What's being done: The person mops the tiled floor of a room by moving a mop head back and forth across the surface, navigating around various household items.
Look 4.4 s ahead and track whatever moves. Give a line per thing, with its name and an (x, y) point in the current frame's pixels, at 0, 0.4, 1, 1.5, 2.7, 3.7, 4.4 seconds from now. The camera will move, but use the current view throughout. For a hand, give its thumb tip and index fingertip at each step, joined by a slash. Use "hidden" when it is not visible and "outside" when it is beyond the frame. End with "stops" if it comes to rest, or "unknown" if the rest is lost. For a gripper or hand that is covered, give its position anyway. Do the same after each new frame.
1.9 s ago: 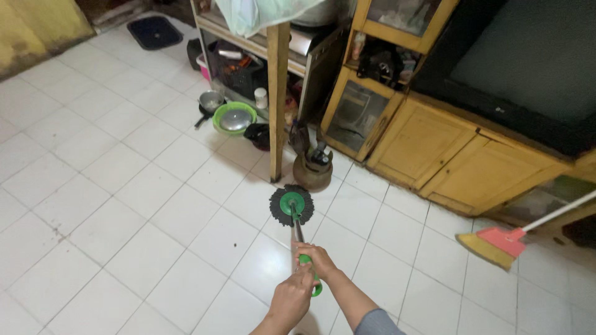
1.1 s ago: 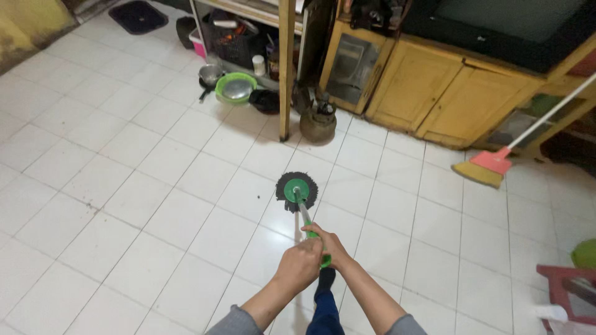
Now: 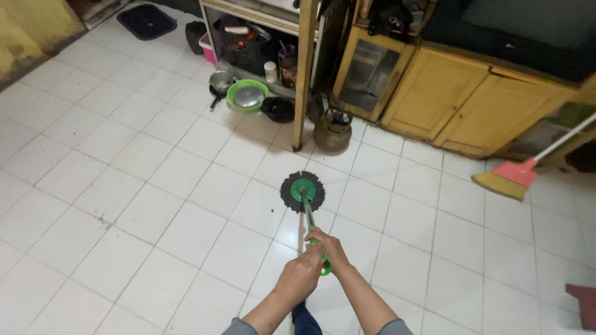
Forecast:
mop with green handle and round dark head: (307, 208) (330, 182) (333, 183) (278, 231) (284, 195) (318, 134) (320, 115)
left hand: (320, 264)/(318, 250) (344, 214)/(344, 207) (327, 230)/(332, 220) (273, 288)/(273, 279) (291, 252)/(287, 241) (311, 170)/(315, 164) (306, 146)/(306, 142)
right hand: (313, 240)/(309, 242) (334, 207)/(331, 203) (330, 209)/(328, 213) (280, 256)/(277, 262) (291, 223)/(287, 229) (315, 158)/(313, 161) (313, 139)/(309, 145)

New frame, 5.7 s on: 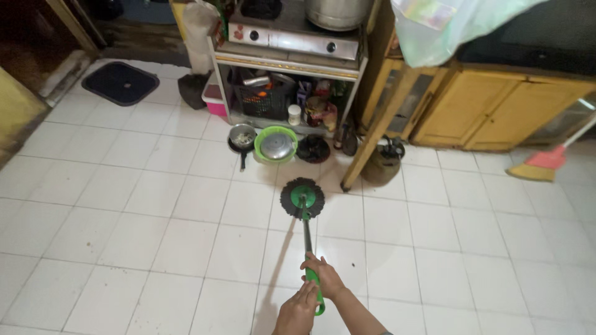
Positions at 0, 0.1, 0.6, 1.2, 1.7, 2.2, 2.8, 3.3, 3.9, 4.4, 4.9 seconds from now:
mop with green handle and round dark head: (305, 221) (310, 208) (316, 187) (255, 248) (249, 222) (286, 174) (274, 182) (214, 239) (235, 195) (263, 134) (260, 144)
left hand: (317, 301)/(314, 286) (321, 280)/(317, 266) (324, 247)/(325, 241) (248, 307)/(248, 294) (240, 294)/(241, 284) (287, 231)/(285, 225) (275, 248)/(274, 240) (196, 299)/(200, 286) (213, 261)/(218, 249) (260, 186)/(259, 180) (253, 196)/(249, 192)
right hand: (306, 280)/(305, 269) (310, 261)/(308, 251) (319, 219)/(314, 224) (253, 284)/(251, 275) (245, 269)/(246, 260) (284, 221)/(283, 212) (276, 230)/(273, 227) (213, 277)/(214, 269) (233, 244)/(232, 236) (265, 185)/(263, 177) (260, 197)/(257, 188)

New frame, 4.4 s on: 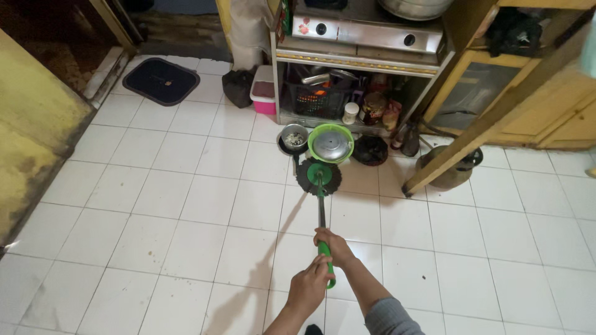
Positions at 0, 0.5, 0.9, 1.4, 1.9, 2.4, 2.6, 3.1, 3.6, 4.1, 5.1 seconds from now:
mop with green handle and round dark head: (320, 198) (319, 212) (299, 312) outside (355, 296) (367, 295) (370, 297) outside outside (435, 321) outside
left hand: (329, 273)/(327, 266) (324, 291)/(319, 284) outside outside outside outside outside outside outside outside outside
right hand: (320, 252)/(318, 244) (316, 267)/(313, 257) outside outside outside outside/(354, 332) outside outside outside outside outside

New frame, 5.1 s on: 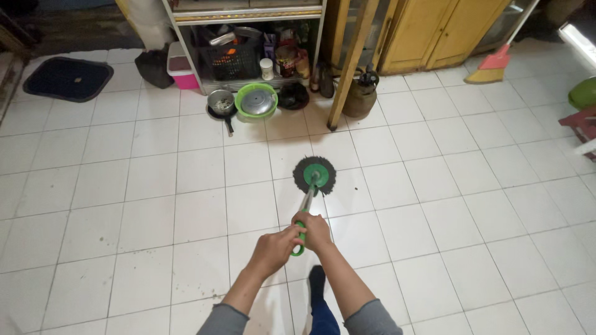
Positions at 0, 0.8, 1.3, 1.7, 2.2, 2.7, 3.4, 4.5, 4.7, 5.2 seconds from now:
mop with green handle and round dark head: (310, 193) (339, 195) (375, 173) (377, 176) (360, 187) (428, 150) (404, 176) (358, 244) (370, 224) (409, 200)
left hand: (302, 240)/(302, 233) (335, 270)/(332, 262) (388, 224)/(385, 219) (378, 231)/(376, 226) (359, 256)/(355, 252) (422, 213)/(421, 203) (399, 242)/(396, 234) (342, 296)/(344, 286) (364, 272)/(364, 264) (413, 255)/(410, 248)
right hand: (295, 231)/(295, 224) (327, 250)/(326, 246) (370, 211)/(368, 212) (367, 219)/(365, 212) (349, 232)/(347, 232) (413, 188)/(407, 188) (381, 225)/(382, 218) (328, 278)/(331, 269) (346, 254)/(347, 249) (387, 237)/(388, 235)

